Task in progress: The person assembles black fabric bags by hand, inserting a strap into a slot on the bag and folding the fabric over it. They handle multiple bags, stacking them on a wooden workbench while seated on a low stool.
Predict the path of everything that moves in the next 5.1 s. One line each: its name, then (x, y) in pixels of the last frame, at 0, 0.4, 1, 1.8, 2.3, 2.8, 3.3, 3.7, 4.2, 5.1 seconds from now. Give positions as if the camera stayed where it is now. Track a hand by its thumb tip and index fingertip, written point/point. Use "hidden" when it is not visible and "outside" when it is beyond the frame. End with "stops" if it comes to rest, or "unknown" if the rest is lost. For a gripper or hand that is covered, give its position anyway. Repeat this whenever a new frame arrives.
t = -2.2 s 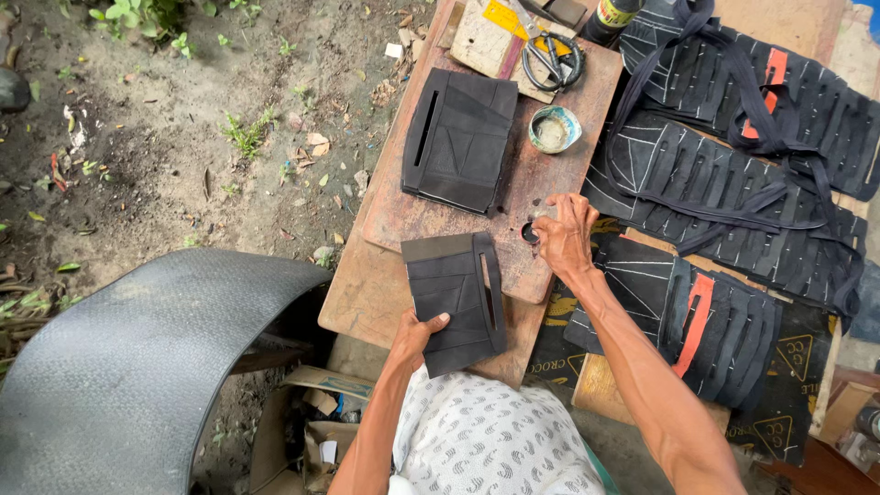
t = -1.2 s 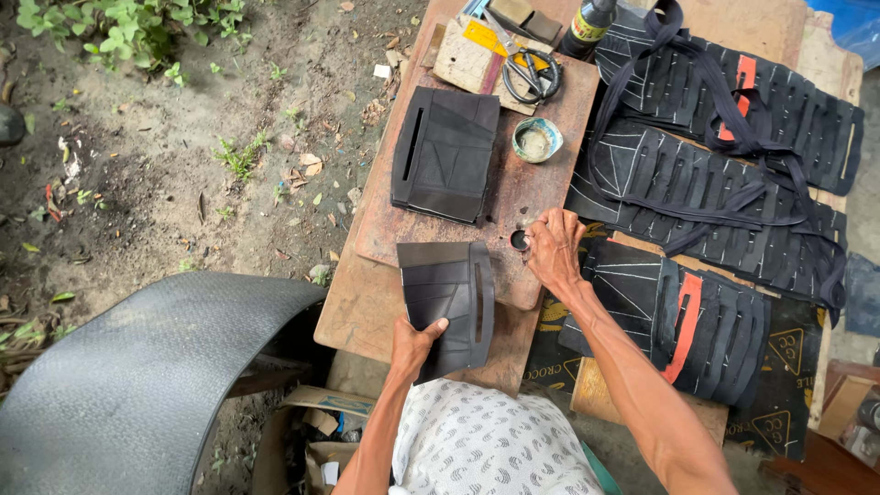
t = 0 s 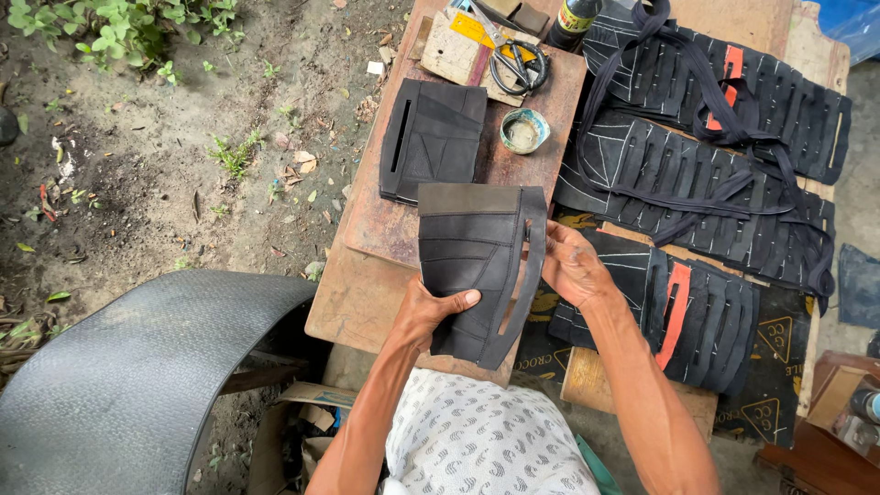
left hand: (477, 299)/(468, 275) (481, 303)/(473, 277) (488, 302)/(475, 273) (487, 290)/(478, 262) (495, 295)/(485, 262) (496, 282)/(488, 251) (495, 265)/(483, 234) (498, 267)/(486, 235) (494, 259)/(480, 223) (499, 255)/(486, 218)
right hand: (540, 235)/(526, 223) (549, 235)/(534, 222) (557, 230)/(546, 223) (552, 243)/(534, 230) (565, 222)/(550, 214) (559, 236)/(545, 227) (550, 265)/(534, 249) (557, 249)/(540, 236) (553, 263)/(539, 245) (600, 298)/(549, 278)

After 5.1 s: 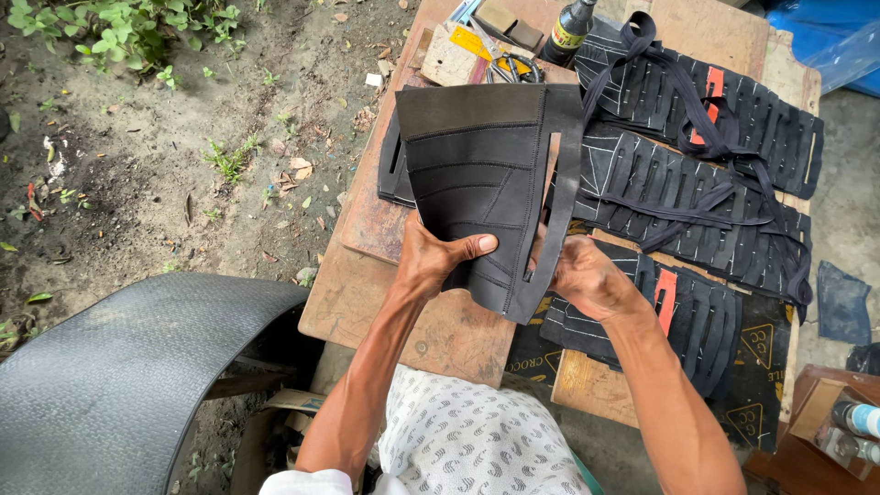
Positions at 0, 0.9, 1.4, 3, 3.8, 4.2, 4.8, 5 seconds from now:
left hand: (497, 243)/(484, 208) (480, 235)/(466, 201) (468, 302)/(477, 274) (495, 276)/(503, 247) (518, 268)/(512, 221) (523, 272)/(518, 224) (530, 274)/(527, 224) (527, 273)/(526, 222)
right hand: (593, 284)/(544, 268) (577, 275)/(546, 264) (568, 271)/(566, 263) unknown

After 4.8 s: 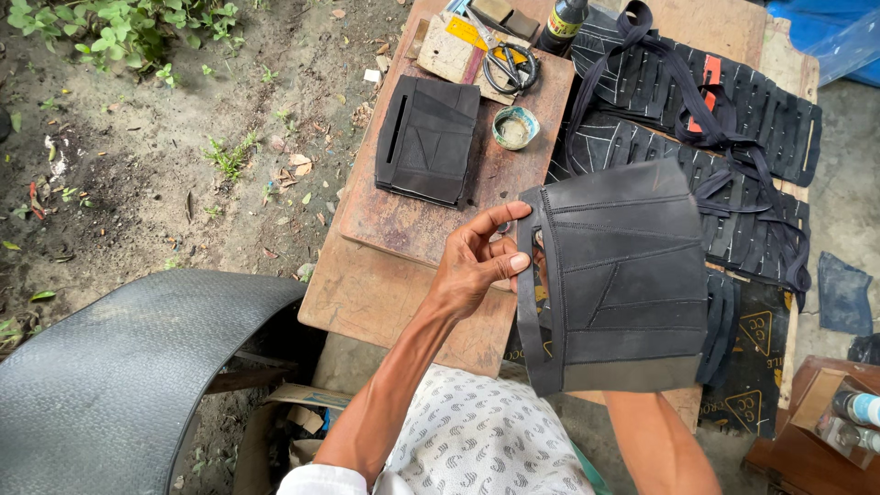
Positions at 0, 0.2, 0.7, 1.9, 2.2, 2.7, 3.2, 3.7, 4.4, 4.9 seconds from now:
left hand: (527, 260)/(524, 212) (524, 259)/(522, 210) (531, 260)/(530, 213) (528, 273)/(538, 203) (527, 274)/(540, 205) (529, 276)/(542, 210) (533, 275)/(542, 206) (531, 277)/(543, 207) (529, 291)/(539, 206) (531, 292)/(542, 206)

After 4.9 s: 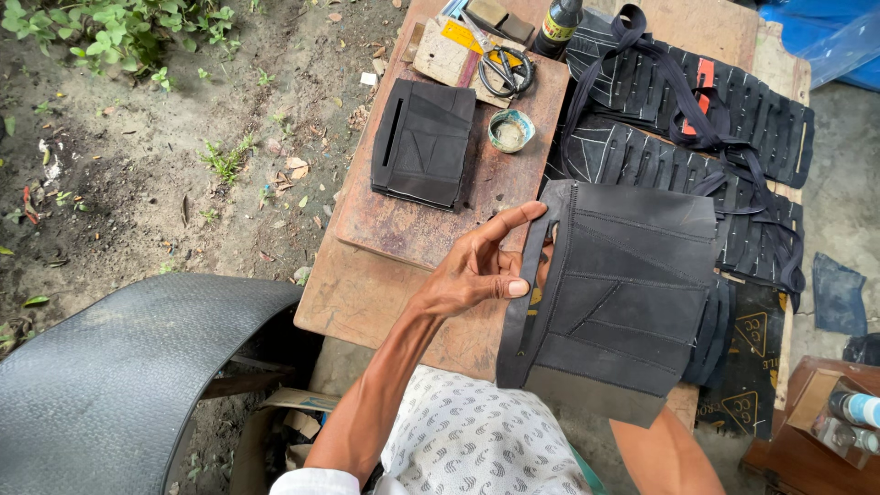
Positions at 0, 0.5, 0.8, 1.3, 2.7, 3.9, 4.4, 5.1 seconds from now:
left hand: (528, 295)/(539, 209) (529, 294)/(538, 207) (528, 295)/(536, 209) (528, 296)/(536, 210) (522, 294)/(530, 207) (409, 320)/(390, 249) (404, 310)/(388, 241) (403, 309)/(386, 232)

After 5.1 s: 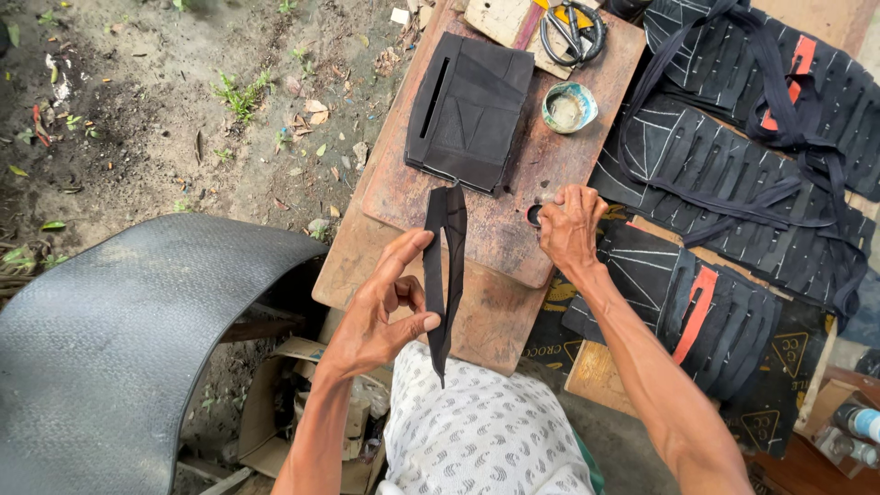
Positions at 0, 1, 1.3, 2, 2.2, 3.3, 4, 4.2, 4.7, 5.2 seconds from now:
left hand: (439, 324)/(426, 233) (588, 333)/(598, 215) (589, 336)/(597, 220) (594, 346)/(606, 221) (594, 351)/(615, 228) (601, 322)/(608, 238) (593, 355)/(624, 232) (591, 354)/(619, 233) (589, 371)/(623, 246) (584, 371)/(630, 245)
right hand: (542, 217)/(543, 215) (584, 247)/(587, 242) (591, 263)/(595, 257) (615, 265)/(620, 257) (621, 264)/(628, 257) (638, 270)/(649, 259) (638, 269)/(652, 256) (640, 270)/(656, 256) (642, 277)/(662, 261) (644, 281)/(667, 264)

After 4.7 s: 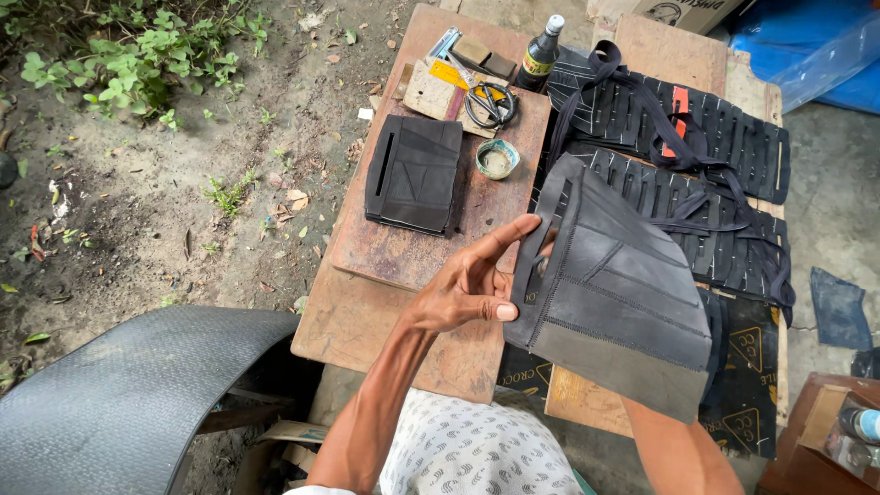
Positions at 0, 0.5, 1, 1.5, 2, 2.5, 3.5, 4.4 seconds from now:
left hand: (515, 319)/(531, 223) (506, 314)/(531, 217) (506, 319)/(538, 212) (518, 278)/(503, 239) (523, 282)/(522, 271) (521, 276)/(525, 273) (506, 272)/(494, 264) (529, 335)/(519, 311)
right hand: (569, 261)/(582, 246) (570, 263)/(585, 246) (581, 265)/(597, 247) (568, 266)/(584, 246) (564, 264)/(579, 244) (556, 266)/(557, 240) (568, 285)/(569, 278) (557, 272)/(549, 275)

